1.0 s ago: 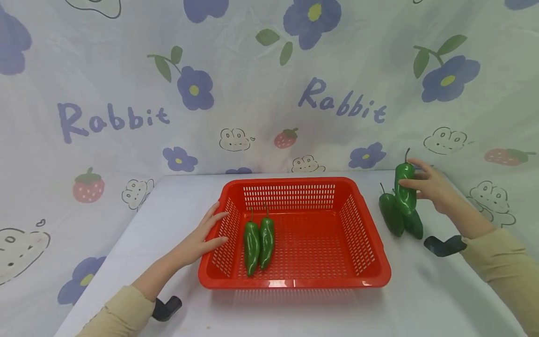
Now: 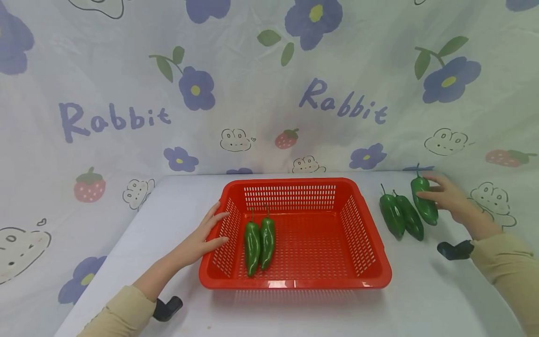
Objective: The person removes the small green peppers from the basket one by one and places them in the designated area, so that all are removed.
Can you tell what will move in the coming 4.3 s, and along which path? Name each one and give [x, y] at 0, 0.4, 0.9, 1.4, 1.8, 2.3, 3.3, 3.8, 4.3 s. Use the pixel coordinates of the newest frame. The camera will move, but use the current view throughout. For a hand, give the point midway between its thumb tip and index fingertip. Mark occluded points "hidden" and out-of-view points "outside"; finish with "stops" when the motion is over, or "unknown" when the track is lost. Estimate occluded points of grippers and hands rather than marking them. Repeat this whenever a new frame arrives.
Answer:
green pepper: [424, 200] [425, 205] [425, 211] [422, 214] stops
right hand: [415, 184] [414, 189] [416, 196] [414, 200] [416, 201] [417, 201] [422, 207] [423, 208] unknown

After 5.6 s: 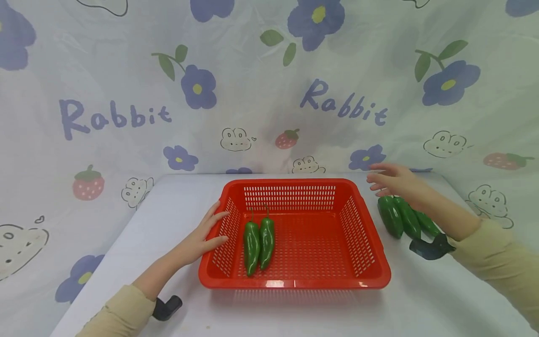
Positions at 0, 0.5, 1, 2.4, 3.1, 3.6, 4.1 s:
green pepper: [268, 242] [268, 242] [268, 242] [269, 242] [268, 241] [274, 232] [282, 219]
right hand: [361, 172] [321, 179] [289, 198] [254, 229] [254, 229] [260, 220] [268, 205]

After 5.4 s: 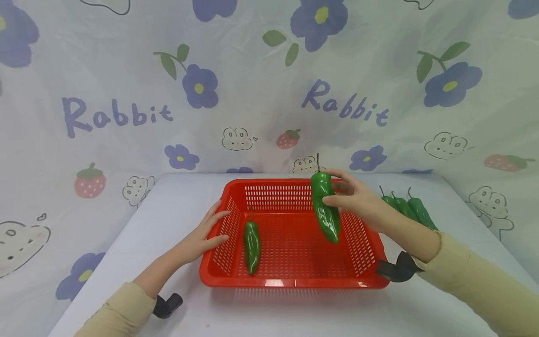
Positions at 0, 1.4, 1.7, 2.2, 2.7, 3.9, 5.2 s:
green pepper: [325, 207] [415, 230] [421, 239] [429, 255] [430, 262] [419, 262] [419, 257]
right hand: [315, 187] [402, 210] [409, 219] [417, 237] [419, 244] [411, 248] [415, 242]

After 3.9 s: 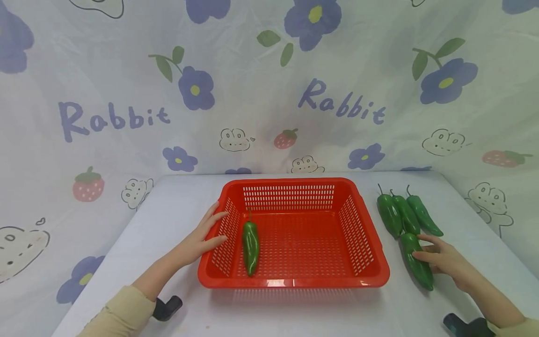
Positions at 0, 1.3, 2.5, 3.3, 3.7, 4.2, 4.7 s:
green pepper: [415, 260] [415, 255] [406, 239] stops
right hand: [410, 245] [414, 240] [401, 188] [344, 166] [311, 171] [278, 184] [254, 208]

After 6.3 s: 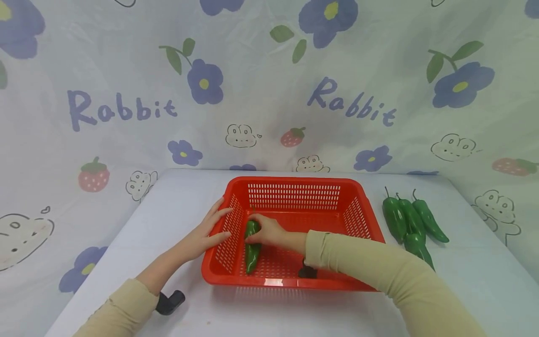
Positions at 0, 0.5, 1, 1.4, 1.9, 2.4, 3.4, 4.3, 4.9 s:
green pepper: [253, 246] [254, 246] [263, 240] [273, 238] [283, 234] [298, 228] [333, 217] [376, 217] [409, 219]
right hand: [236, 232] [237, 233] [246, 228] [257, 224] [267, 219] [281, 211] [318, 194] [364, 191] [400, 193]

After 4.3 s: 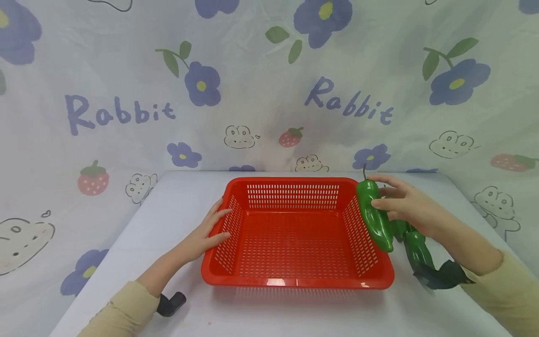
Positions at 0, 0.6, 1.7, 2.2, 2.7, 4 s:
green pepper: [374, 215] [407, 217] [446, 245] [445, 252] [444, 258] [445, 259]
right hand: [362, 190] [398, 191] [438, 225] [439, 235] [439, 240] [437, 242]

